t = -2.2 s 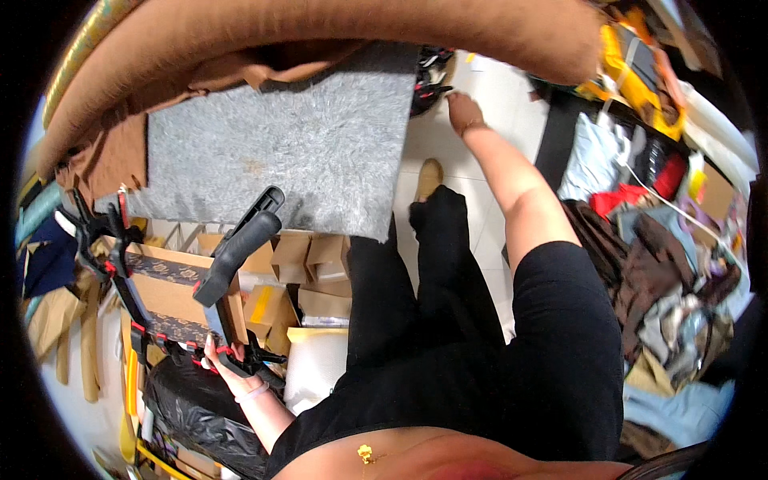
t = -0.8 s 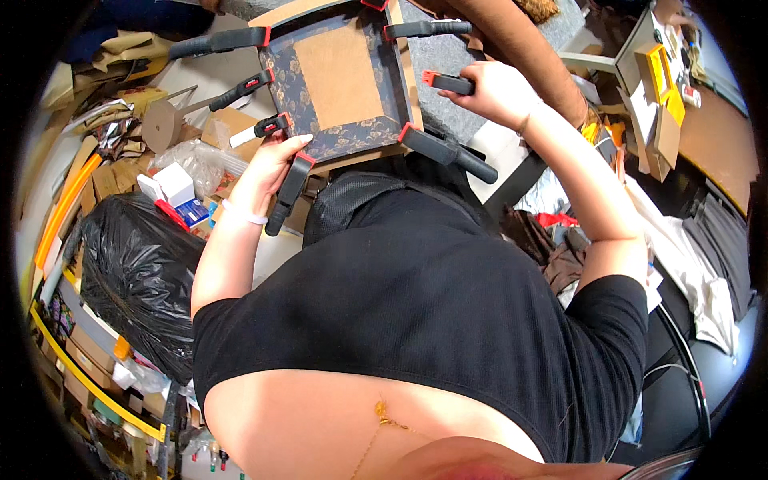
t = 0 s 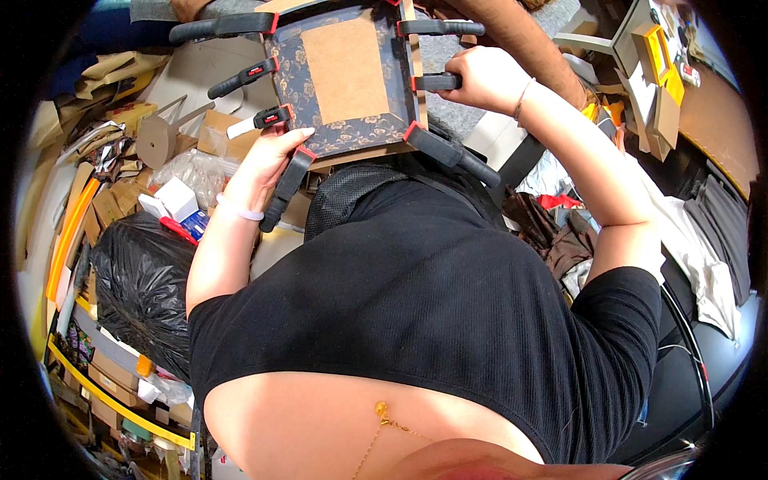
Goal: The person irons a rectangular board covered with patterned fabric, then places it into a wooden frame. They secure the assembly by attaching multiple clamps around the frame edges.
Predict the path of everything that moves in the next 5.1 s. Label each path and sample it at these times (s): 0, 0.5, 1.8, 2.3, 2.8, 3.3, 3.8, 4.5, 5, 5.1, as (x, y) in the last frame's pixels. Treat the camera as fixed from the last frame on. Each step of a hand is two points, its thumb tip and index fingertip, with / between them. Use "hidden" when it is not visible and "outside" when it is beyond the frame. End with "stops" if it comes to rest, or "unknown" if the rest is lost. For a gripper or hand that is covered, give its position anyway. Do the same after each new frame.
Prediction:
wooden frame with patterned fabric board and corner clamps: (344, 74) (348, 70) (352, 79) (353, 86) (356, 98) (355, 91) stops
small black spring clamp: (443, 82) (442, 82) (444, 90) (449, 101) (451, 111) (452, 108) (453, 107) (449, 103) stops
small black spring clamp: (439, 28) (444, 30) (450, 41) (444, 51) (444, 73) (442, 68) (443, 69) (440, 65) stops
small spring clamp with white handle: (260, 121) (261, 114) (265, 118) (266, 125) (269, 139) (267, 132) stops
small black spring clamp: (244, 78) (246, 69) (251, 74) (252, 81) (255, 95) (254, 86) stops
left hand: (307, 129)/(309, 111) (310, 126)/(310, 106) (313, 133)/(312, 116) (313, 142)/(313, 125) (317, 155)/(318, 135) (317, 147)/(317, 129) (316, 146)/(316, 127) stops
right hand: (445, 91)/(463, 82) (445, 89)/(461, 81) (443, 104)/(464, 89) (455, 68)/(462, 44) (441, 82)/(466, 76) (443, 79)/(465, 73) (440, 81)/(464, 75) (438, 76)/(463, 73) stops

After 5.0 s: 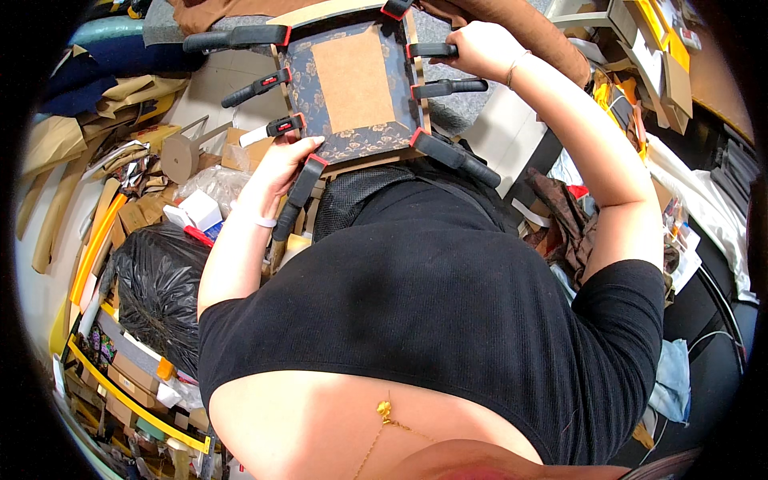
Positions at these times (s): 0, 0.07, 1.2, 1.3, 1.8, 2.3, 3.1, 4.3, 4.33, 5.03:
wooden frame with patterned fabric board and corner clamps: (352, 83) (351, 82) (347, 83) (347, 84) (350, 82) (349, 77) (348, 75) (317, 90) (318, 95) (312, 88)
small black spring clamp: (449, 88) (449, 87) (441, 83) (442, 83) (434, 88) (438, 100) (436, 97) (341, 112) (341, 116) (367, 83)
small black spring clamp: (434, 49) (434, 48) (431, 39) (431, 39) (439, 39) (436, 33) (432, 32) (310, 29) (309, 34) (332, 24)
small spring clamp with white handle: (271, 128) (271, 128) (271, 129) (271, 129) (270, 127) (268, 122) (267, 121) (318, 119) (319, 124) (291, 132)
small black spring clamp: (256, 88) (256, 87) (255, 89) (254, 90) (256, 85) (254, 81) (253, 80) (300, 87) (300, 91) (268, 106)
left hand: (319, 140)/(320, 120) (319, 139)/(321, 120) (315, 138)/(317, 122) (315, 139)/(318, 123) (316, 136)/(317, 120) (315, 133)/(316, 116) (315, 130)/(315, 117) (335, 124)/(331, 127) (336, 125)/(331, 128) (319, 134)/(317, 139)
right hand: (434, 60)/(460, 55) (434, 59)/(459, 54) (457, 79)/(466, 61) (457, 102)/(457, 71) (439, 95)/(454, 85) (444, 107)/(456, 97) (445, 107)/(451, 89) (481, 83)/(481, 84) (481, 83)/(481, 84) (517, 96)/(518, 102)

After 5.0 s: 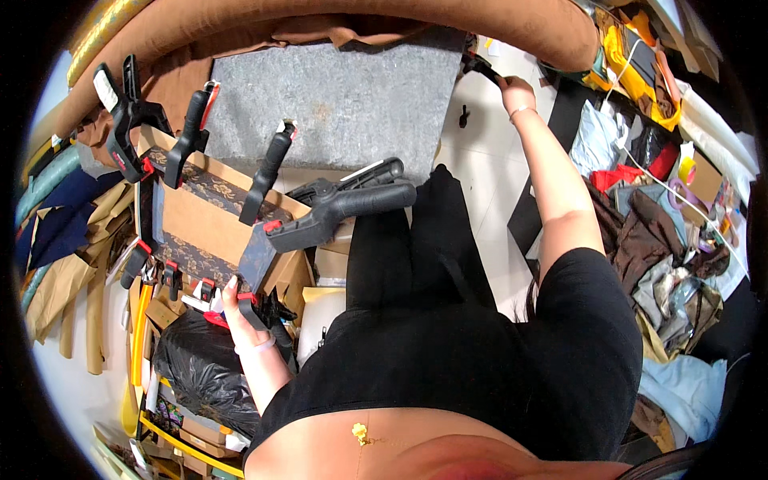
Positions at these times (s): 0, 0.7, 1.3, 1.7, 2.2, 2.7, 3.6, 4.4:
wooden frame with patterned fabric board and corner clamps: (206, 224) (237, 223) (176, 232) (174, 235) (186, 224) (202, 200) (305, 159) (175, 186)
small black spring clamp: (266, 174) (310, 160) (180, 148) (173, 140) (200, 121) (257, 100) (366, 219) hidden
small black spring clamp: (190, 134) (238, 125) hidden hidden hidden hidden (387, 170) hidden
large black spring clamp: (485, 70) (401, 96) (377, 88) (310, 233) (304, 232) (312, 246) (278, 251) hidden
small spring clamp with white handle: (206, 289) (232, 299) (212, 300) (212, 302) (218, 292) (223, 277) (229, 169) hidden
small black spring clamp: (173, 278) (198, 284) (178, 301) (176, 302) (176, 290) (180, 272) (230, 126) hidden
left hand: (231, 281)/(241, 271) (258, 284)/(262, 280) (223, 273)/(224, 266) (222, 279)/(221, 264) (233, 268)/(233, 256) (248, 256)/(239, 239) (257, 197)/(261, 192) (172, 202)/(171, 184)
right hand: (497, 77)/(502, 83) (459, 108)/(455, 95) (384, 129)/(410, 94) (327, 270)/(340, 234) (322, 273)/(337, 237) (329, 296)/(344, 240) (440, 173)/(432, 166) (467, 135)/(472, 130)

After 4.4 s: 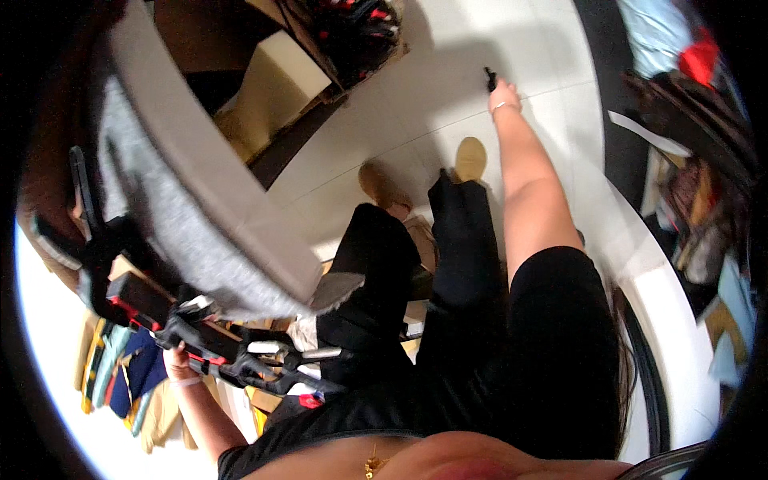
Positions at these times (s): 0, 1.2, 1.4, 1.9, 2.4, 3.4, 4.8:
wooden frame with patterned fabric board and corner clamps: (180, 324) (209, 295) (203, 310) (207, 320) (207, 325) (211, 320) (212, 312)
small black spring clamp: hidden (290, 322) (284, 346) (279, 361) (272, 369) (279, 364) (275, 329)
small black spring clamp: hidden (236, 264) (224, 287) (233, 308) (233, 323) (239, 320) (210, 262)
large black spring clamp: hidden (269, 368) (263, 384) (259, 393) (256, 395) (261, 390) (276, 391)
small black spring clamp: (491, 80) (277, 470) (262, 398) (253, 352) (245, 362) (241, 369) (232, 316)
small spring clamp with white handle: hidden (185, 326) (181, 338) (179, 342) (179, 343) (181, 338) (200, 351)
small black spring clamp: hidden (158, 304) (152, 315) (153, 318) (154, 319) hidden hidden
left hand: (179, 341)/(179, 321) (207, 332)/(214, 319) (201, 344)/(210, 329) (201, 353)/(213, 341) (199, 353)/(213, 342) (202, 348)/(215, 336) (216, 353)/(222, 340)
right hand: (496, 91)/(499, 82) (321, 434)/(305, 397) (306, 367)/(305, 343) (288, 335)/(308, 324) (283, 343)/(293, 336) (280, 351)/(281, 342) (219, 364)/(214, 320)

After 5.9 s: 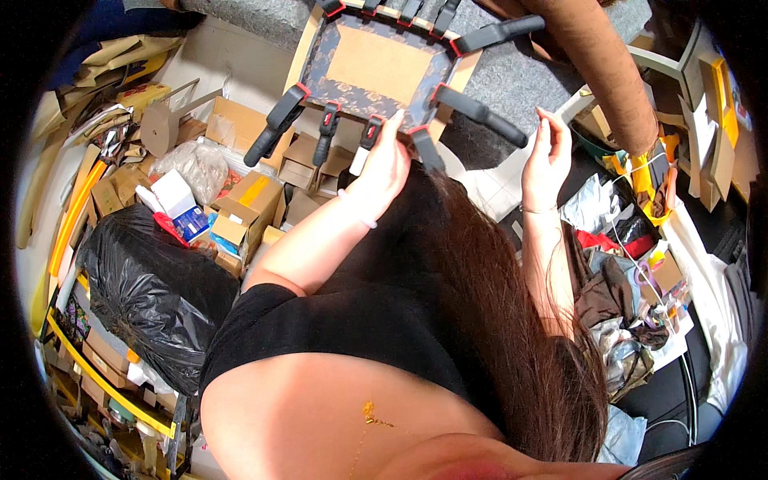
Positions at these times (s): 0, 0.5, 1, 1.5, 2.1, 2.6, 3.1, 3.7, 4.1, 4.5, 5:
small spring clamp with white handle: (367, 143) (371, 141) (379, 124) (374, 134) (377, 125) (386, 128) (387, 128) (385, 138) stops
small black spring clamp: (326, 133) (333, 136) (337, 123) (337, 123) (335, 120) (335, 121) (335, 122) (336, 125) (341, 117) (336, 116) (331, 116)
left hand: (394, 114)/(410, 111) (398, 110)/(415, 115) (409, 108)/(421, 114) (297, 54)/(292, 54) (326, 44)/(333, 46) stops
right hand: (545, 126)/(542, 117) (396, 196)/(393, 186) (406, 133)/(391, 120) (398, 131)/(393, 115) (359, 126)/(364, 146) (370, 127)/(369, 146) (371, 127)/(371, 149) (339, 143)/(337, 134) (326, 121)/(330, 139) (323, 122)/(327, 140) (318, 123)/(322, 137)

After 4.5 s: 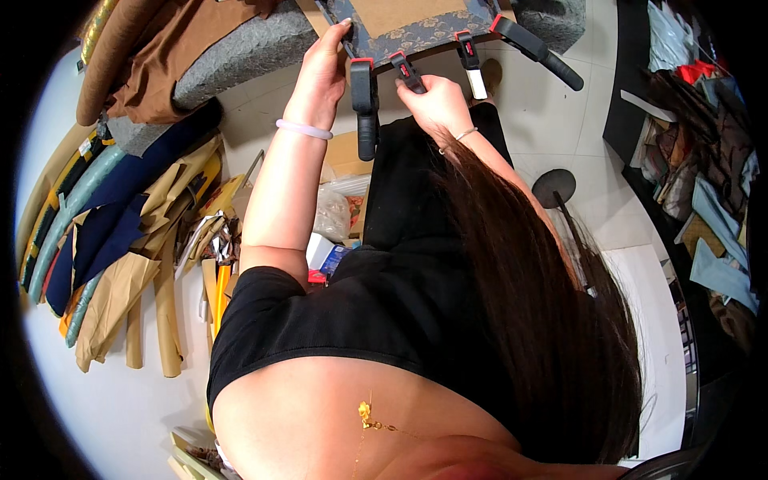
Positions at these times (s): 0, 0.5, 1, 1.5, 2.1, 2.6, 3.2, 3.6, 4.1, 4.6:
wooden frame with patterned fabric board and corner clamps: (408, 14) (403, 7) (398, 8) (370, 14) (302, 79) (303, 123) (368, 47) (364, 33) outside hidden
small black spring clamp: hidden hidden hidden outside hidden hidden (284, 3) outside (137, 34) outside
large black spring clamp: hidden hidden hidden outside (349, 65) (370, 138) (468, 4) outside hidden hidden
small black spring clamp: hidden hidden hidden outside hidden hidden outside outside (138, 1) outside
small spring clamp with white handle: (472, 65) (466, 66) (462, 66) (430, 85) hidden hidden (447, 108) (460, 94) outside hidden
small black spring clamp: (408, 73) (403, 77) (401, 76) (377, 104) hidden hidden (401, 132) (401, 129) (336, 10) hidden
small black spring clamp: hidden hidden hidden hidden hidden hidden (598, 22) (587, 165) (574, 157) (560, 150)
left hand: (342, 25)/(350, 24) (339, 26)/(347, 27) (340, 27)/(349, 29) (315, 45)/(327, 47) (261, 97)/(271, 100) (269, 137)/(275, 135) (326, 85)/(331, 83) (310, 88)/(320, 80) (235, 45)/(249, 25) outside
right hand: (400, 86)/(417, 101) (396, 90)/(411, 102) (395, 91)/(407, 98) (406, 150)/(423, 108) (555, 4)/(552, 7) outside (605, 36)/(599, 34) (591, 199)/(599, 185) (545, 213)/(542, 196) (580, 188)/(568, 180)

